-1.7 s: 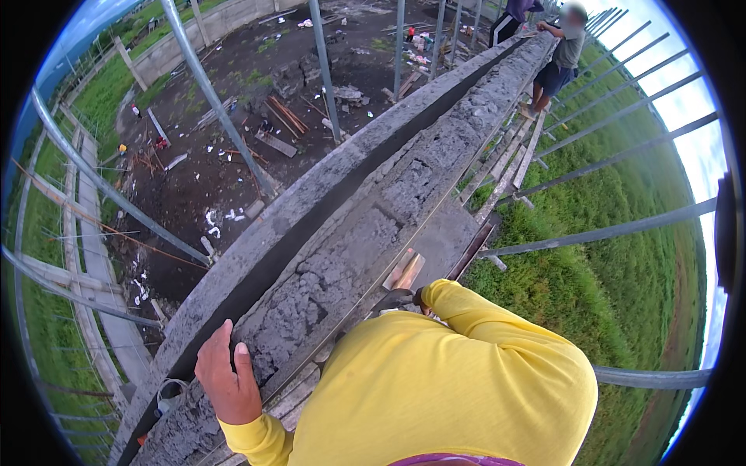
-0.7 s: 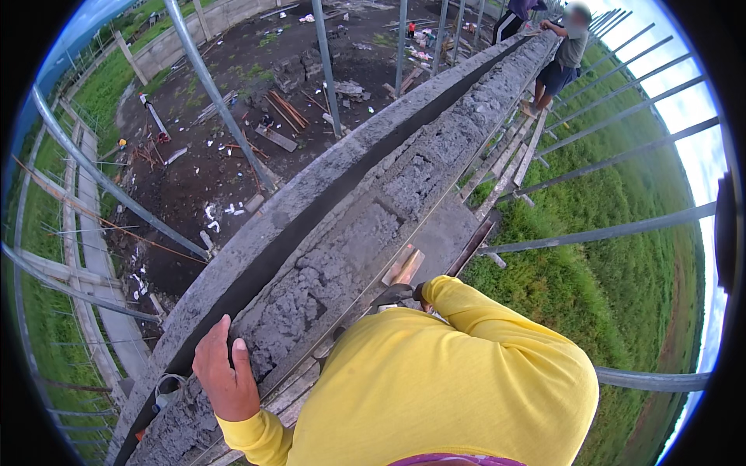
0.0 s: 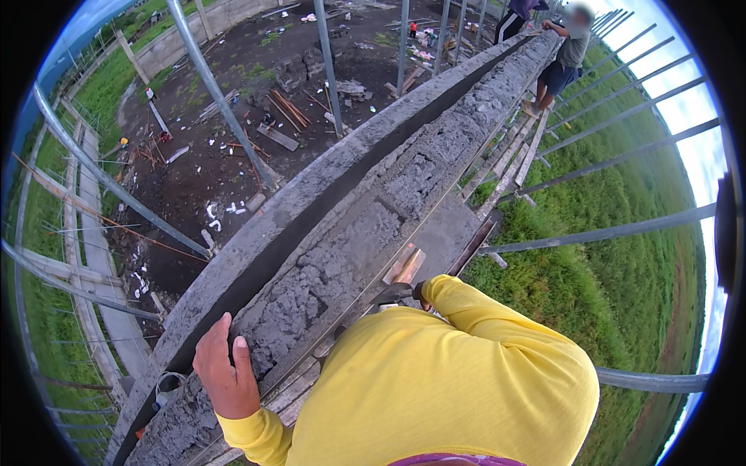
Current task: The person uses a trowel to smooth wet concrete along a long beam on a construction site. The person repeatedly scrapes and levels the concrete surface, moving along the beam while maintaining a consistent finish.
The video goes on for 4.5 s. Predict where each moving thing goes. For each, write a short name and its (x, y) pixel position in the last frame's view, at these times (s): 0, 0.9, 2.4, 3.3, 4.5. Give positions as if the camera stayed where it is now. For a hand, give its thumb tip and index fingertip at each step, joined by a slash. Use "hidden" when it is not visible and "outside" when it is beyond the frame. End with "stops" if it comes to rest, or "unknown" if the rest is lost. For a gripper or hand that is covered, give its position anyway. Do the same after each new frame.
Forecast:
pointed steel trowel: (396, 294) (396, 294) (399, 291) (402, 287) (409, 284)
left hand: (237, 343)/(225, 321) (236, 343)/(225, 321) (243, 342)/(228, 320) (245, 341)/(228, 320) (253, 341)/(227, 318)

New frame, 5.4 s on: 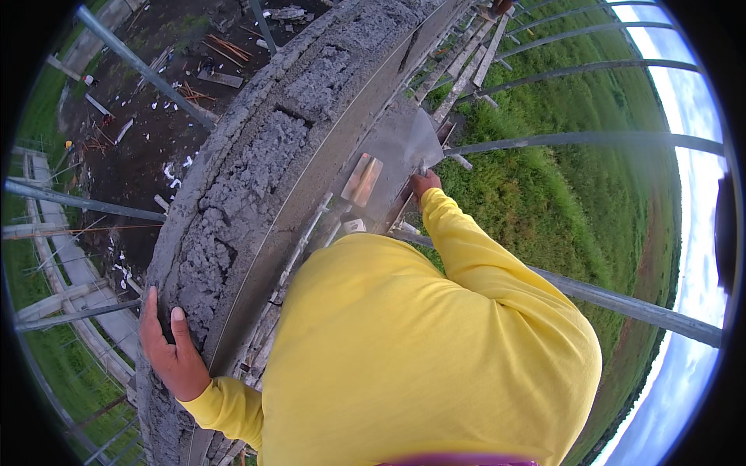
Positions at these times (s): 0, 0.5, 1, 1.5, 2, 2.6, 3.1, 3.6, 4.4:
pointed steel trowel: (422, 144) (435, 108) (464, 84) (395, 48) (268, 129) (248, 117) (354, 39) (340, 47) (273, 80)
right hand: (410, 176)/(412, 174) (407, 148)/(413, 148) (414, 132)/(415, 139) (375, 134)/(392, 135) (341, 154)/(347, 133) (326, 160)/(330, 140) (338, 136)/(345, 136) (329, 142)/(343, 141) (334, 132)/(345, 113)

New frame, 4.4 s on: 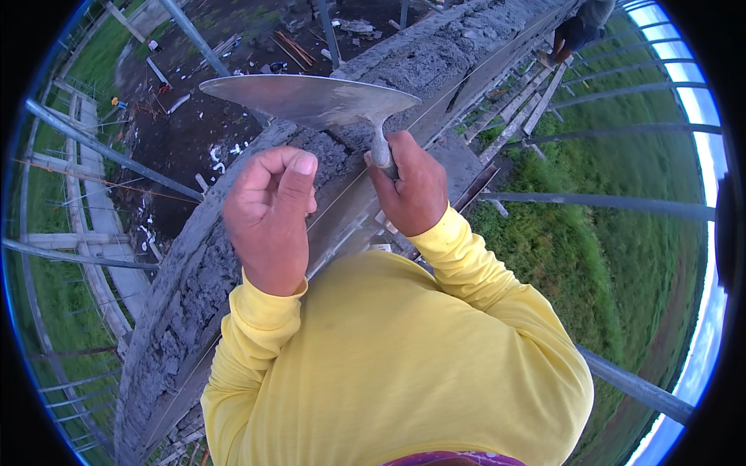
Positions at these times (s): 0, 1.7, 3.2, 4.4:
pointed steel trowel: (324, 103) outside outside outside
left hand: (308, 162)/(307, 163) (164, 337)/(151, 327) (161, 338)/(146, 326) (145, 369)/(130, 343)
right hand: (372, 161)/(385, 147) (461, 5)/(465, 17) (457, 8)/(462, 15) (449, 7)/(452, 15)

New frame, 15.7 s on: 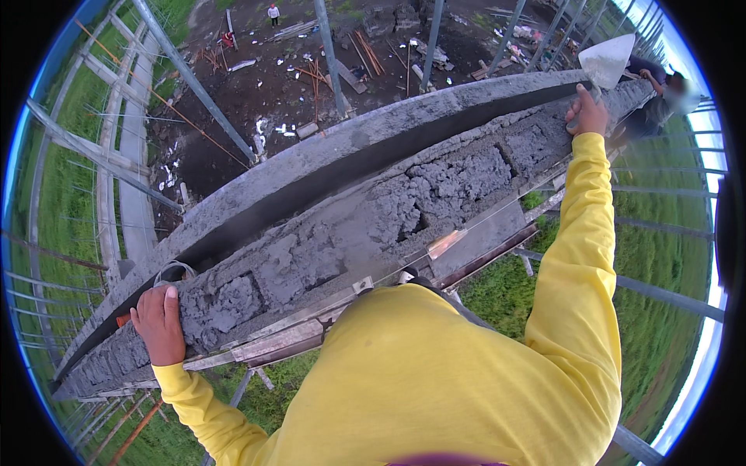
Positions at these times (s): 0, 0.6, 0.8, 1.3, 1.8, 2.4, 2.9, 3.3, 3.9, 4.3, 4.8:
pointed steel trowel: (605, 64) (588, 52) (580, 46) (573, 38) (573, 38) (583, 33) (583, 32) (580, 31) (589, 43) (590, 46) (595, 50)
left hand: (169, 294)/(167, 292) (249, 196)/(251, 183) (342, 177)/(330, 173) (337, 145)/(320, 146) (329, 141)/(312, 141) (322, 143)/(308, 142) (319, 141)/(307, 140) (311, 152)/(302, 149) (303, 225)/(269, 185) (256, 258)/(223, 236) (270, 256)/(232, 239)
right hand: (579, 83)/(578, 91) (561, 79)/(559, 87) (556, 76)/(554, 81) (551, 72)/(548, 73) (551, 72)/(546, 72) (561, 64)/(558, 63) (560, 64)/(555, 64) (559, 67)/(554, 67) (570, 77)/(568, 84) (574, 78)/(573, 84) (579, 81)/(577, 86)

